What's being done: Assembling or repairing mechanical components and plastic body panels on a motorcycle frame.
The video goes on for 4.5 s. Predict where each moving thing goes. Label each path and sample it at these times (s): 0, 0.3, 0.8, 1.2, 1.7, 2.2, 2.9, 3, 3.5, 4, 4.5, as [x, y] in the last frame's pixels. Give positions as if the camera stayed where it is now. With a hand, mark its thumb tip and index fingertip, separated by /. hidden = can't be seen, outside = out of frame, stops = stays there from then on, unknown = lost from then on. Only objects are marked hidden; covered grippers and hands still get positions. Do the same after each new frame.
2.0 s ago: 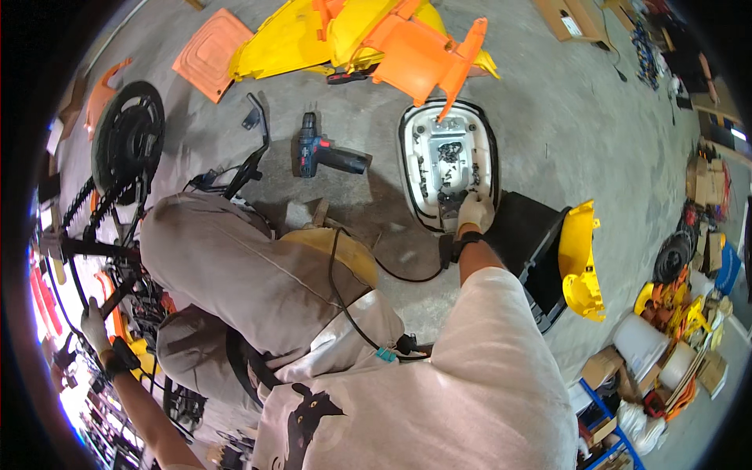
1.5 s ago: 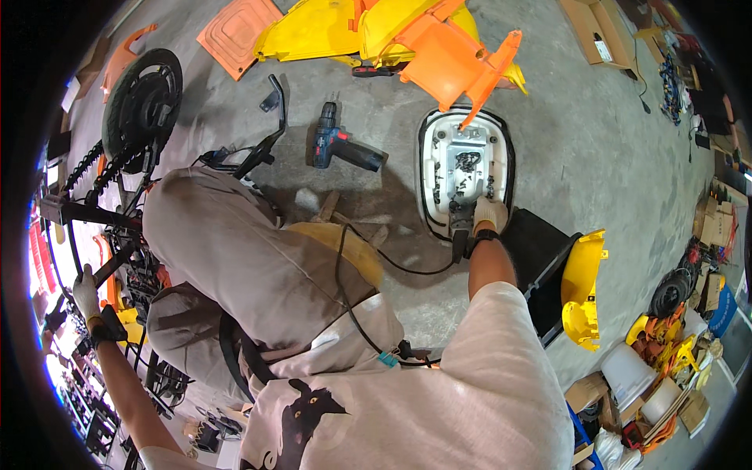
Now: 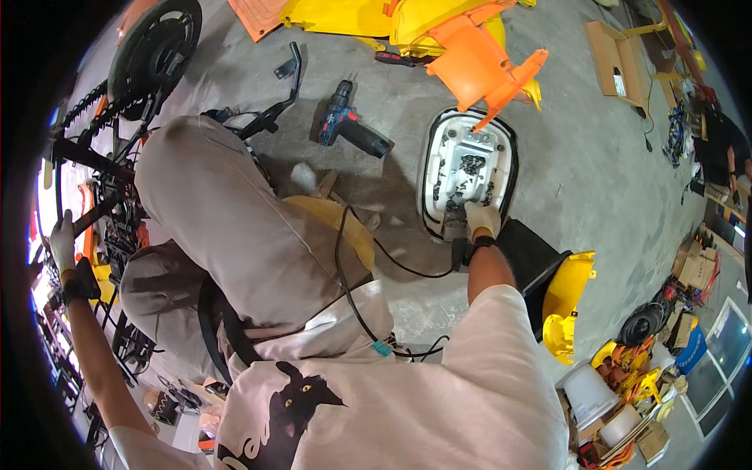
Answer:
small dark metal bolts: [472, 164] [472, 164] [471, 172] [470, 178] [469, 185] [473, 183] [465, 182] [463, 182] [457, 182] [259, 117] [136, 191]
left hand: [65, 209]/[66, 226] [67, 209]/[67, 227] [65, 212]/[67, 229] [66, 212]/[66, 229] [67, 211]/[68, 227] [68, 210]/[68, 227] [67, 213]/[67, 229] [68, 214]/[68, 229] [74, 205]/[76, 217] [77, 196]/[80, 207] [79, 201]/[78, 211]
right hand: [473, 204]/[481, 211] [474, 186]/[476, 187] [471, 167]/[473, 168] [473, 166]/[476, 168] [474, 182]/[472, 181] [476, 175]/[471, 183] [466, 168]/[469, 177] [467, 170]/[470, 177] [466, 156]/[463, 163] [327, 71]/[274, 84] [159, 164]/[150, 147]

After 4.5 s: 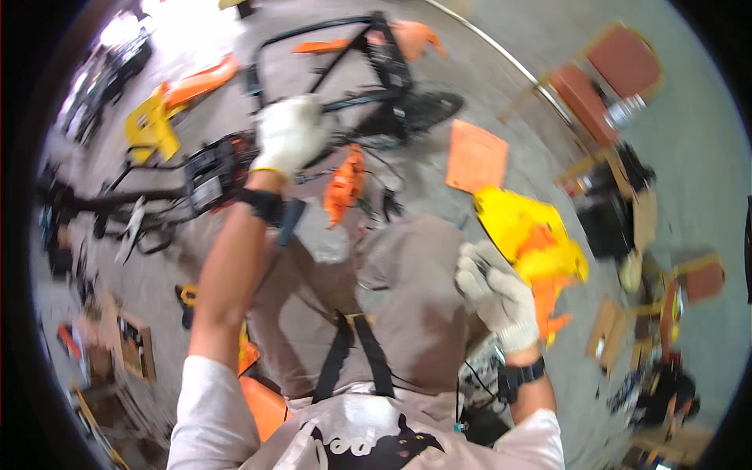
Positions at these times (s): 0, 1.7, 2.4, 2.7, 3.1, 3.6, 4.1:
small dark metal bolts: [482, 267] hidden hidden hidden [353, 215] stops
left hand: [330, 120]/[310, 117] [358, 217]/[355, 202] [360, 220]/[360, 211] [357, 224]/[356, 220] [360, 225]/[353, 205] stops
right hand: [499, 275]/[482, 247] [370, 203]/[356, 197] [372, 206]/[365, 196] [367, 213]/[357, 202] [369, 198]/[349, 197] [366, 212]/[345, 196] [366, 212]/[341, 196]

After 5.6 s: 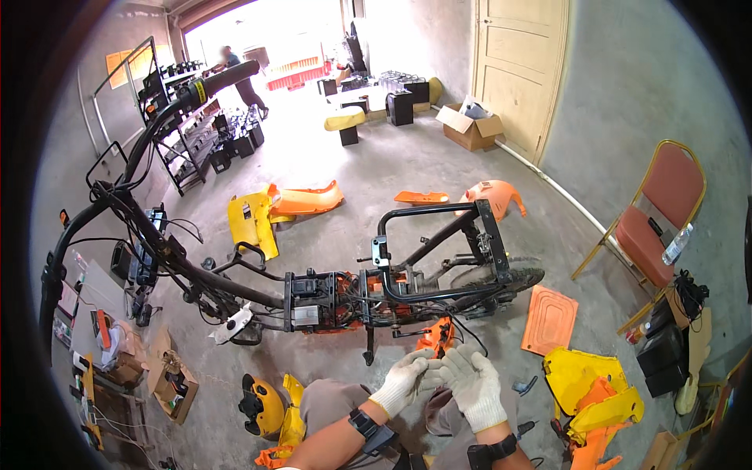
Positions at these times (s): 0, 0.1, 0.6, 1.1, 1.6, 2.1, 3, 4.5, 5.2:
small dark metal bolts: [428, 369] [428, 370] [436, 368] [443, 372] [441, 371] [440, 368] hidden hidden hidden
left hand: [424, 360]/[432, 354] [422, 356]/[431, 354] [429, 355]/[443, 365] [438, 362]/[446, 363] [437, 363]/[444, 364] [431, 368]/[438, 361] [433, 368]/[438, 360] [407, 331]/[424, 344] [399, 342]/[407, 351]
right hand: [477, 355]/[463, 349] [473, 356]/[461, 350] [475, 362]/[467, 353] [474, 361]/[465, 352] [473, 362]/[465, 353] [472, 359]/[463, 353] [469, 359]/[463, 353] [414, 348]/[409, 349] [417, 360]/[405, 355]

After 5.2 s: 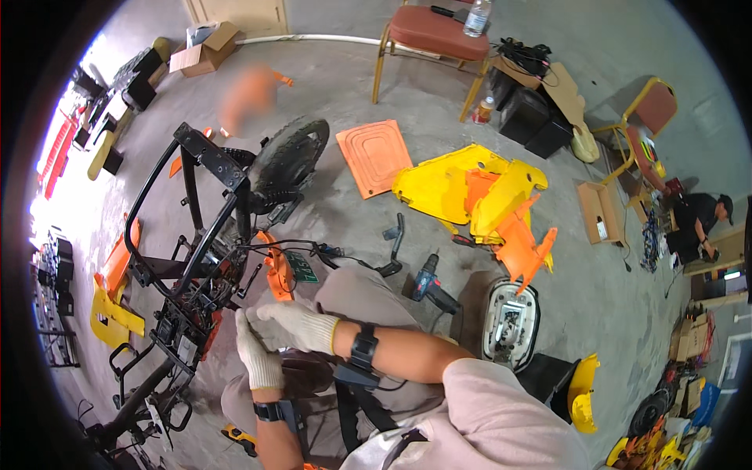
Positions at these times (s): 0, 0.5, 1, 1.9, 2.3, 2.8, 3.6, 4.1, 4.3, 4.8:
left hand: [237, 311]/[250, 310] [256, 316]/[271, 315] [227, 335]/[245, 349] [249, 214]/[259, 239] [218, 192]/[220, 202] [234, 114]/[236, 125] [263, 62]/[269, 67] [288, 19]/[297, 33] [306, 24]/[313, 37] outside/[374, 3]
right hand: [258, 314]/[247, 318] [276, 306]/[265, 314] [225, 333]/[219, 336] [471, 243]/[437, 223] [592, 243]/[582, 226] [602, 238]/[598, 221] outside/[386, 4] [305, 2]/[295, 6] outside outside

